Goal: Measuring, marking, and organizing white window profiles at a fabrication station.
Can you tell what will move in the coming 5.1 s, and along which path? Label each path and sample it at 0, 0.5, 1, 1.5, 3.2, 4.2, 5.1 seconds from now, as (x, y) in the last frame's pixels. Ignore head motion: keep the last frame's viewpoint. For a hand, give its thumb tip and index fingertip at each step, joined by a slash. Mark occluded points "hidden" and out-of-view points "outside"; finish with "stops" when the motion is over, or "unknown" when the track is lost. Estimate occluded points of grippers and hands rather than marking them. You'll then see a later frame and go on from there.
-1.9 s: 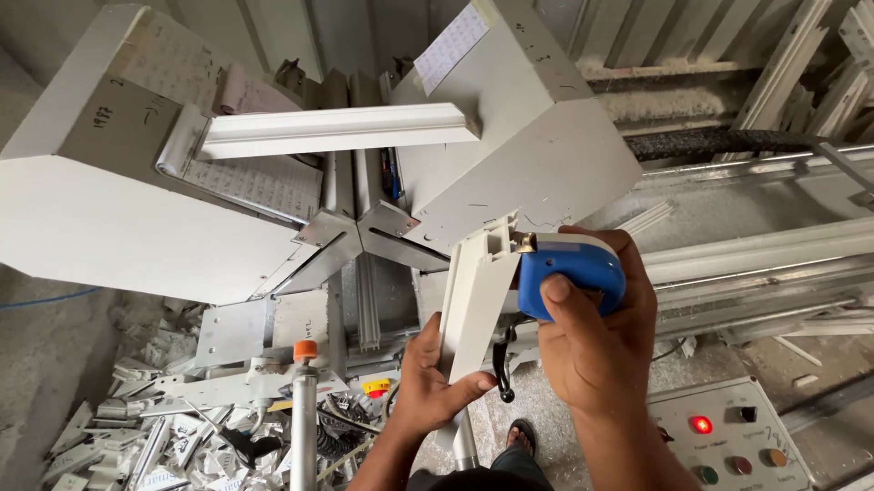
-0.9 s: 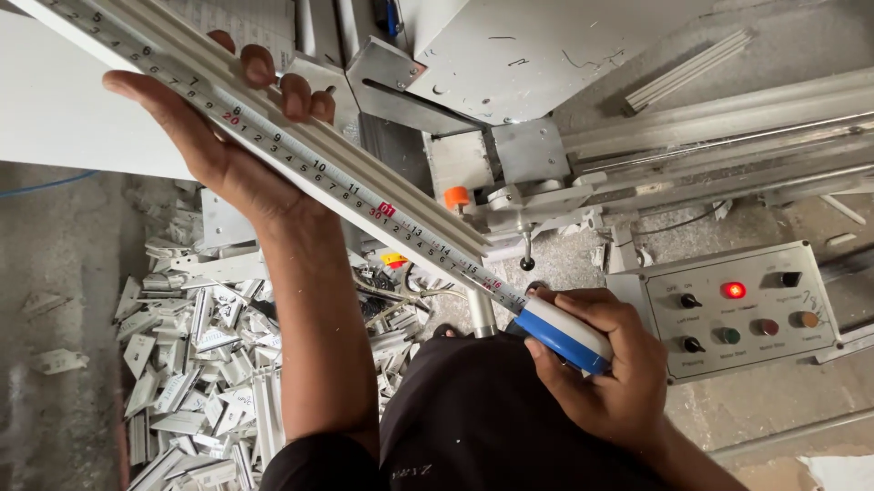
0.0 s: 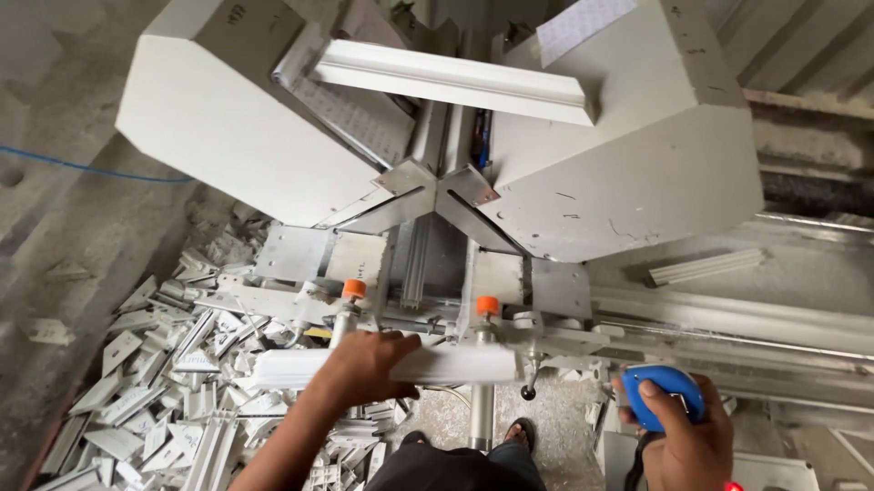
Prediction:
white window profile: (388, 366) (416, 371) stops
white window profile: (455, 82) (455, 82) (453, 97) (440, 248) (438, 249) (432, 251) (437, 238)
blue tape measure: (661, 396) (642, 382) (669, 427) (691, 438) outside hidden hidden
left hand: (423, 392)/(421, 353) (466, 262)/(461, 255) (445, 100)/(453, 112) (429, 244)/(439, 252) (467, 252)/(466, 257) (455, 251)/(454, 258) (448, 256)/(433, 229)
right hand: (651, 385)/(657, 373) (637, 369)/(640, 354) (666, 413)/(672, 402) (692, 425)/(692, 404) outside outside outside

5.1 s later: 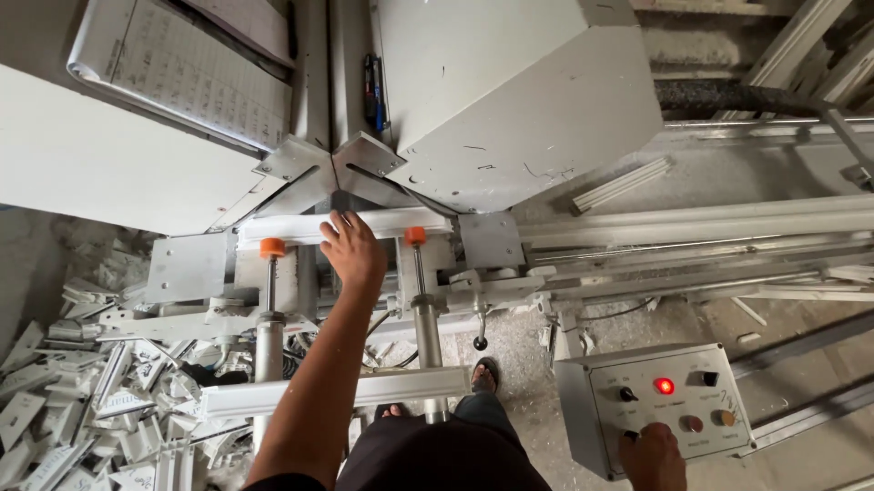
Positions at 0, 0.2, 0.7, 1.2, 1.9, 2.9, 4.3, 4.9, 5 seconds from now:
white window profile: (344, 228) (348, 224) (360, 212) (443, 203) (497, 215) (329, 139) (352, 239) (368, 230) (355, 222)
blue tape measure: hidden hidden (643, 412) (613, 266) (701, 226) (527, 299) (741, 350) (681, 415) (674, 428)
left hand: (364, 241)/(341, 216) (366, 235)/(351, 208) (350, 223)/(346, 198) (446, 271)/(450, 229) (488, 280)/(454, 211) (304, 157)/(373, 154) (402, 258)/(381, 208) (406, 226)/(403, 247) (386, 224)/(384, 234)
right hand: (628, 437)/(644, 435) (632, 433)/(645, 432) (644, 395)/(649, 389) (600, 278)/(612, 228) (679, 238)/(691, 220) (501, 308)/(525, 277) (715, 336)/(736, 340) (697, 393)/(689, 379) (687, 399)/(676, 393)

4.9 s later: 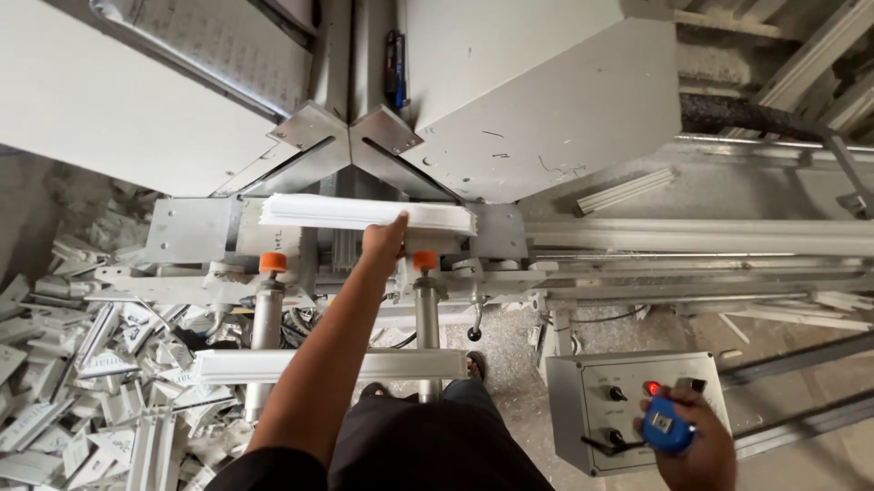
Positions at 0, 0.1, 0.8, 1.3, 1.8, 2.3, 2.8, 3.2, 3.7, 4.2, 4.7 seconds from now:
white window profile: (369, 214) (357, 205) (355, 199) (356, 198) (350, 199) (347, 203) (347, 209) (346, 208) (341, 209) (345, 218) (390, 155)
blue tape measure: (665, 426) (656, 437) hidden hidden (610, 475) hidden hidden hidden hidden (611, 420) (633, 347)
left hand: (409, 214)/(403, 235) (388, 209)/(385, 220) (397, 204)/(395, 213) (397, 204)/(395, 214) (394, 204)/(396, 217) (388, 208)/(385, 216) (386, 212)/(386, 219) (385, 210)/(386, 218) (381, 209)/(382, 218) (374, 230)/(361, 194) (385, 201)/(357, 153)
right hand: (683, 406)/(677, 391) (671, 410)/(661, 403) (597, 455)/(616, 464) (593, 453)/(608, 471) (604, 451)/(605, 454) (653, 426)/(690, 438) (665, 417)/(714, 416) (655, 410)/(698, 409) (604, 438)/(619, 433) (632, 404)/(607, 393) (621, 354)/(627, 317)

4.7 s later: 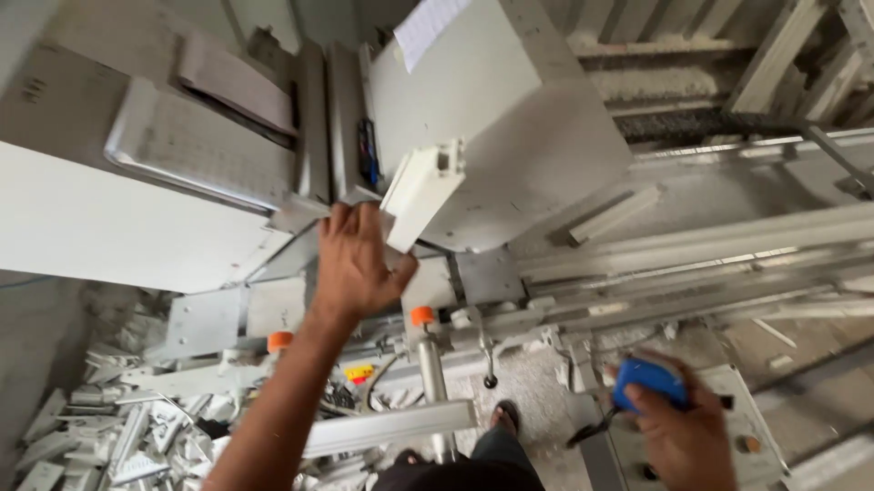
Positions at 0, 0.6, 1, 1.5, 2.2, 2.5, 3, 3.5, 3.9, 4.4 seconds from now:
white window profile: (404, 218) (481, 253) (505, 250) (492, 252) (353, 192) (353, 194) (409, 271) (375, 269) (379, 247) (371, 245)
blue tape measure: (650, 385) (639, 245) (650, 270) (618, 271) (585, 427) (590, 427) (766, 417) (736, 450) outside hidden
left hand: (401, 258)/(376, 218) (491, 305)/(493, 229) (516, 319)/(509, 231) (517, 314)/(498, 242) (226, 142)/(283, 96) (237, 159)/(263, 95) (461, 286)/(441, 240) (418, 267)/(400, 290) (407, 248)/(413, 260) (408, 246)/(410, 260)
right hand: (638, 392)/(640, 354) (600, 250)/(643, 184) (620, 280)/(665, 216) (580, 280)/(625, 231) (558, 428)/(585, 383) (561, 426)/(588, 386) (745, 404)/(761, 407) (772, 439)/(749, 423) (661, 463)/(657, 458) outside

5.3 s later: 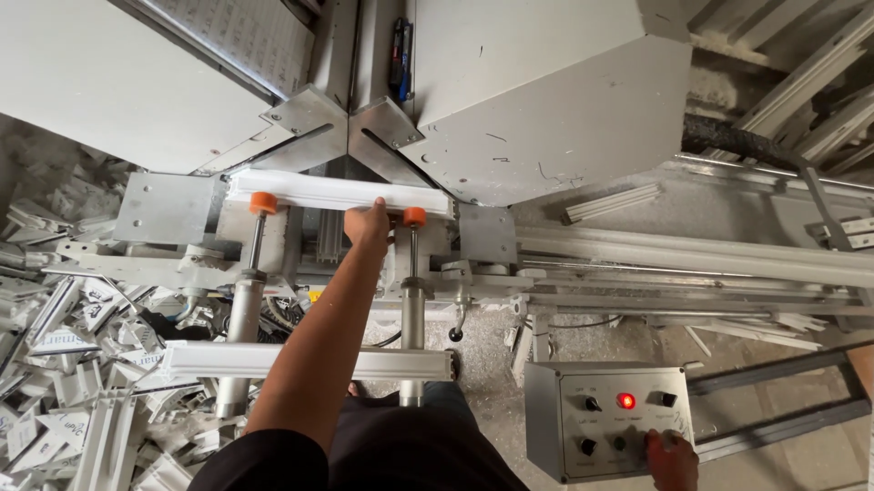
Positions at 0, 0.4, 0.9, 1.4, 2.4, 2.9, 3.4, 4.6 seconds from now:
white window profile: (341, 194) (342, 196) (343, 198) (346, 198) (484, 186) (566, 248) (469, 185) (278, 166)
blue tape measure: hidden (678, 475) (675, 470) (664, 440) (623, 329) (812, 301) (591, 317) (570, 391)
left hand: (382, 197)/(380, 208) (381, 201)/(376, 211) (381, 203)/(370, 219) (374, 208)/(367, 178) (488, 239)/(478, 181) (574, 334)/(543, 257) (505, 260)/(506, 228) (119, 155)/(243, 125)
right hand: (649, 427)/(669, 435) (661, 428)/(670, 439) (657, 418)/(670, 436) (598, 428)/(612, 425) (628, 326)/(619, 297) (790, 315)/(852, 227) (563, 336)/(584, 276) (539, 395)/(559, 352)

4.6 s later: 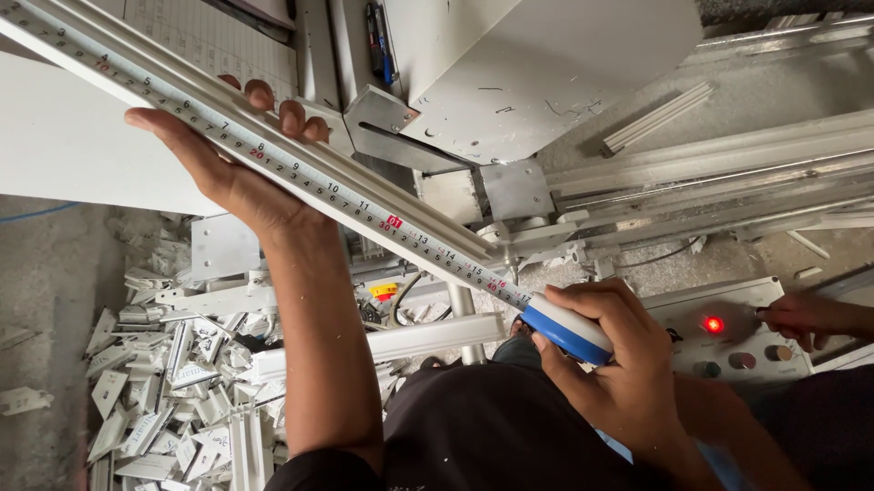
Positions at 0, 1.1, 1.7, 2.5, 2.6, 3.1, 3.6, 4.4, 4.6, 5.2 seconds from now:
white window profile: (266, 136) (377, 201) (370, 166) (382, 161) (379, 161) (383, 165) (384, 172) (375, 184) (380, 183) (494, 154)
blue tape measure: (567, 329) (695, 355) hidden hidden hidden hidden (771, 443) hidden hidden (683, 277)
left hand: (124, 138)/(228, 102) (425, 212)/(402, 211) (414, 163)/(416, 172) (430, 160)/(425, 176) (427, 159)/(422, 172) (430, 161)/(424, 173) (426, 170)/(425, 182) (397, 194)/(381, 167) (396, 189)/(388, 171) (498, 240)/(495, 174)
right hand: (537, 335)/(553, 291) (727, 343)/(711, 323) (673, 386)/(685, 390) (647, 402)/(665, 419) (656, 417)/(659, 415) (723, 397)/(740, 411) (746, 389)/(751, 418) (654, 414)/(674, 415) (662, 408)/(664, 395) (680, 281)/(676, 238)

